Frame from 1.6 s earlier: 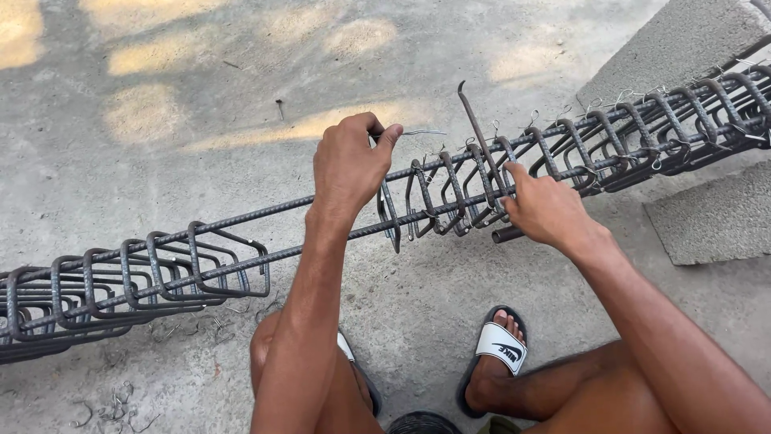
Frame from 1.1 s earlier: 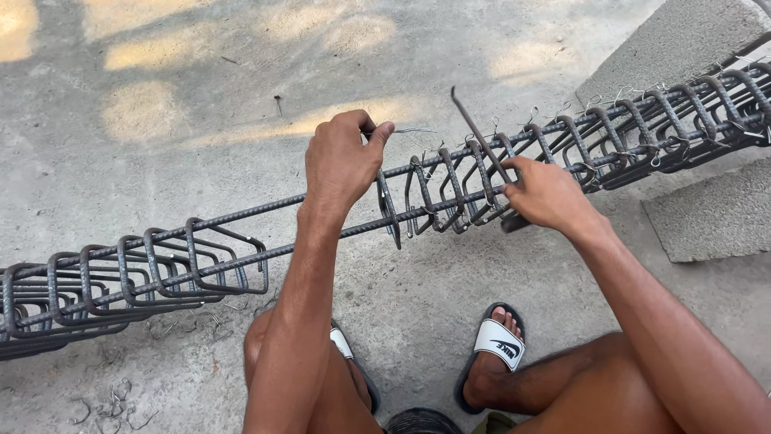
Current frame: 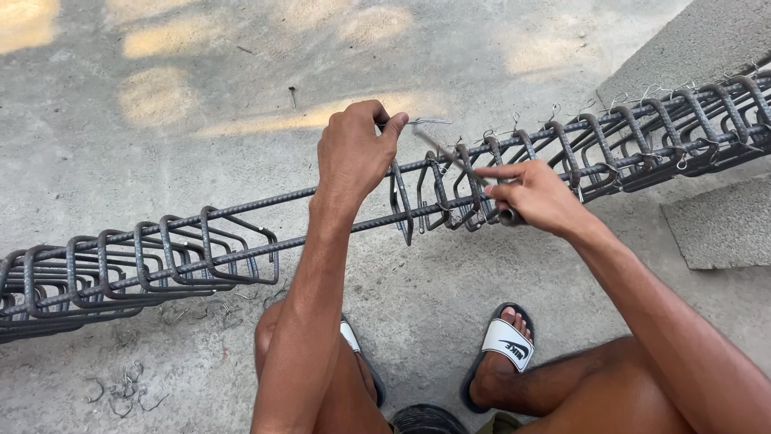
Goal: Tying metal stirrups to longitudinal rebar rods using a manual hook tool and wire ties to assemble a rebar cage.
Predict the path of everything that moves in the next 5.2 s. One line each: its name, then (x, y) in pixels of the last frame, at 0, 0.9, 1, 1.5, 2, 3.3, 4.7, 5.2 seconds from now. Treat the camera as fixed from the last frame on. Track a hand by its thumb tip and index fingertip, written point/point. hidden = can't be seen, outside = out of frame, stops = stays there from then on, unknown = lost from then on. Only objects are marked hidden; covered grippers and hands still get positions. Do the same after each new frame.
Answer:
metal hook tool with T-handle: (470, 172) (474, 161) (461, 169) (471, 178) (477, 171) (495, 164) stops
thin wire tie: (417, 122) (388, 130) (371, 130) (357, 125) (424, 168) (408, 175) hidden (404, 166)
left hand: (402, 118)/(391, 134) (373, 131)/(365, 143) (356, 134)/(348, 144) (345, 125)/(337, 140) (411, 163)/(401, 173) (409, 169)/(396, 175) (408, 172)/(405, 169) (404, 171)/(406, 170)
right hand: (493, 191)/(478, 175) (487, 189)/(475, 163) (474, 207)/(464, 178) (491, 219)/(481, 188) (487, 222)/(481, 192) (473, 212)/(480, 221) (444, 191)/(444, 193) (436, 189)/(438, 189)

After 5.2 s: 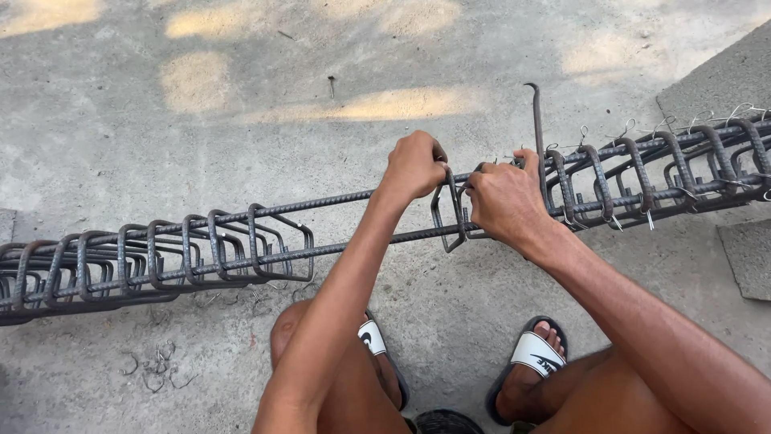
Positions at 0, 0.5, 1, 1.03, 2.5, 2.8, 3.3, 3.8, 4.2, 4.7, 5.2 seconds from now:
metal hook tool with T-handle: (541, 166) (537, 154) (539, 159) (540, 159) (540, 147) (542, 166) (537, 164) (541, 161) (592, 186) (552, 239) (536, 203)
thin wire tie: (443, 165) (439, 157) (436, 156) (436, 157) (465, 171) (476, 168) hidden hidden hidden (457, 169) (460, 167)
left hand: (443, 170)/(444, 169) (441, 167)/(439, 169) (440, 166)/(437, 163) (439, 166)/(437, 163) (468, 174)/(445, 160) (473, 173)/(446, 169) (463, 168)/(440, 167) (461, 154)/(440, 152) (455, 149)/(449, 151) (447, 145)/(454, 146) (446, 148)/(451, 147)
right hand: (476, 191)/(478, 191) (475, 190)/(480, 185) (473, 185)/(476, 183) (472, 185)/(474, 182) (472, 158)/(475, 141) (501, 148)/(514, 125) (549, 194)/(554, 184) (547, 193)/(562, 198) (607, 198)/(632, 215) (566, 248)/(593, 262) (576, 204)/(608, 227)

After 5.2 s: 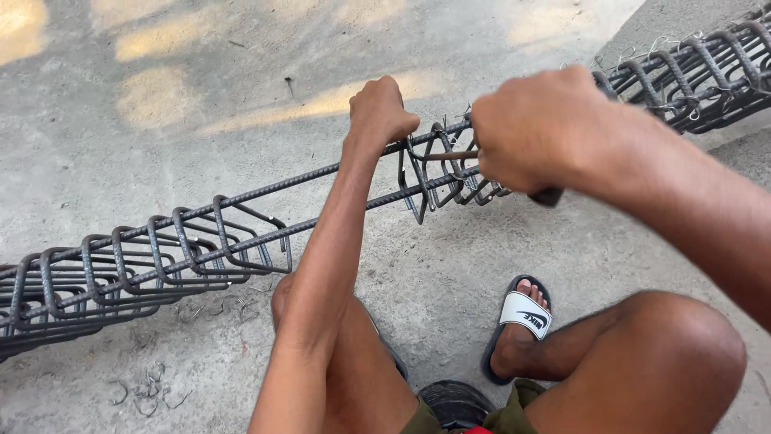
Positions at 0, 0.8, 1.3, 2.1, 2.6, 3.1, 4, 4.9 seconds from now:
metal hook tool with T-handle: (472, 154) (452, 113) (461, 123) (484, 176) (482, 187) (486, 197) (459, 224) (489, 208)
rectangular rebar stirrup: (413, 182) (411, 182) (414, 182) (407, 182) (407, 183) (406, 185) (399, 193) (409, 180)
left hand: (394, 125)/(398, 123) (405, 129)/(406, 124) (416, 135)/(407, 123) (394, 121)/(400, 119) (391, 116)/(397, 114) (392, 123)/(397, 125) (395, 136)/(396, 137) (416, 124)/(398, 135)
right hand: (507, 148)/(539, 165) (491, 92)/(508, 111) (476, 117)/(496, 121) (508, 191)/(502, 191) (508, 206)/(496, 203) (519, 216)/(504, 212) (489, 247)/(468, 243) (512, 211)/(508, 221)

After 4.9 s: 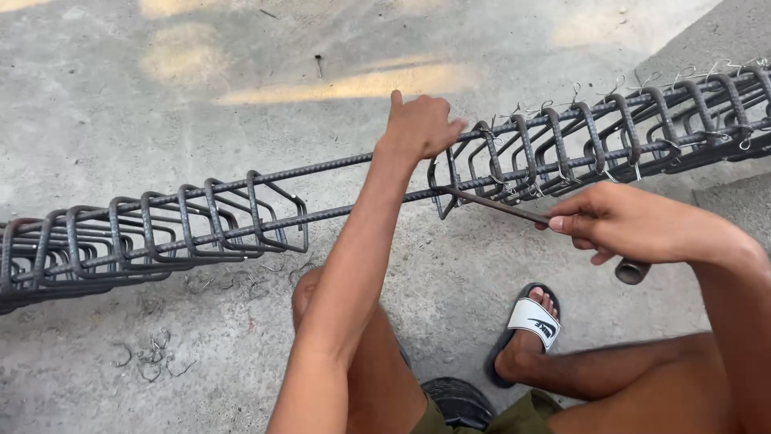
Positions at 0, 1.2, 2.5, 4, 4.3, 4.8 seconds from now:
metal hook tool with T-handle: (530, 216) (481, 227) (543, 197) (523, 195) (524, 193) (540, 207)
left hand: (460, 122)/(438, 131) (457, 146)/(441, 136) (454, 133)/(448, 129) (437, 135)/(433, 137) (439, 134)/(435, 137) (454, 150)/(431, 137)
right hand: (555, 222)/(546, 231) (499, 242)/(499, 242) (576, 204)/(580, 232) (564, 215)/(551, 208) (564, 215)/(557, 207) (574, 221)/(567, 228)

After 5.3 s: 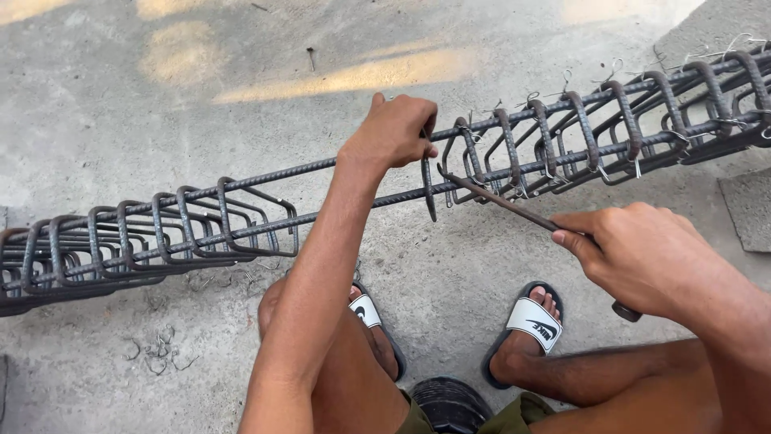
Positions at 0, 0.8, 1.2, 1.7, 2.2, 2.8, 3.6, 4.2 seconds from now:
metal hook tool with T-handle: (534, 217) (421, 240) (436, 231) (440, 222) (428, 221) (456, 216) (455, 202) (482, 169)
thin wire tie: hidden hidden hidden hidden hidden (414, 138) (419, 134) (422, 124)
left hand: (437, 154)/(426, 141) (434, 130)/(428, 130) (427, 126)/(423, 127) (438, 129)/(420, 123) (434, 126)/(418, 115) (417, 159)/(401, 132) (411, 171)/(392, 128) (414, 119)/(415, 120)
right hand: (572, 235)/(566, 245) (432, 264)/(424, 239) (447, 253)/(444, 231) (450, 245)/(446, 221) (441, 252)/(435, 227) (465, 246)/(465, 225) (462, 237)/(464, 216) (489, 203)/(492, 179)

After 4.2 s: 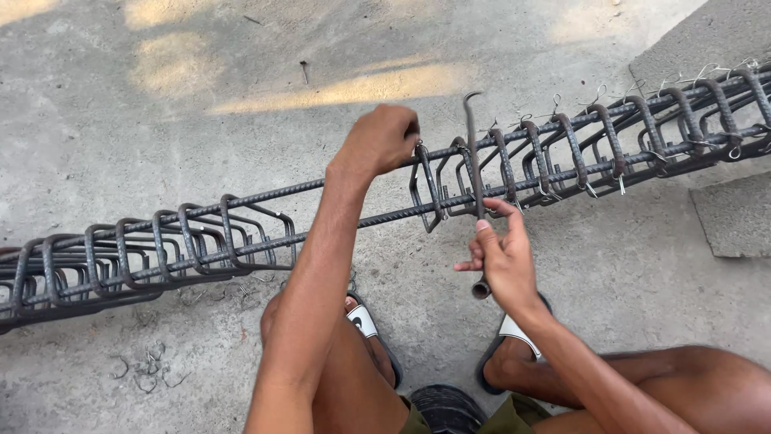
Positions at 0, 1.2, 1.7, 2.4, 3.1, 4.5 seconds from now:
metal hook tool with T-handle: (477, 189) (554, 185) (537, 168) (540, 175) (577, 214) (530, 158)
thin wire tie: (419, 145) (413, 160) stops
thin wire tie: hidden hidden hidden (332, 274) (345, 302) (381, 192)
left hand: (411, 140)/(412, 141) (323, 309)/(320, 311) (331, 299)/(328, 306) (327, 268)/(326, 258) (338, 284)/(344, 285) (372, 197)/(375, 200)
right hand: (485, 222)/(487, 199) (568, 233)/(562, 195) (554, 218)/(548, 181) (557, 226)/(550, 182) (591, 252)/(584, 198) (536, 194)/(532, 172)

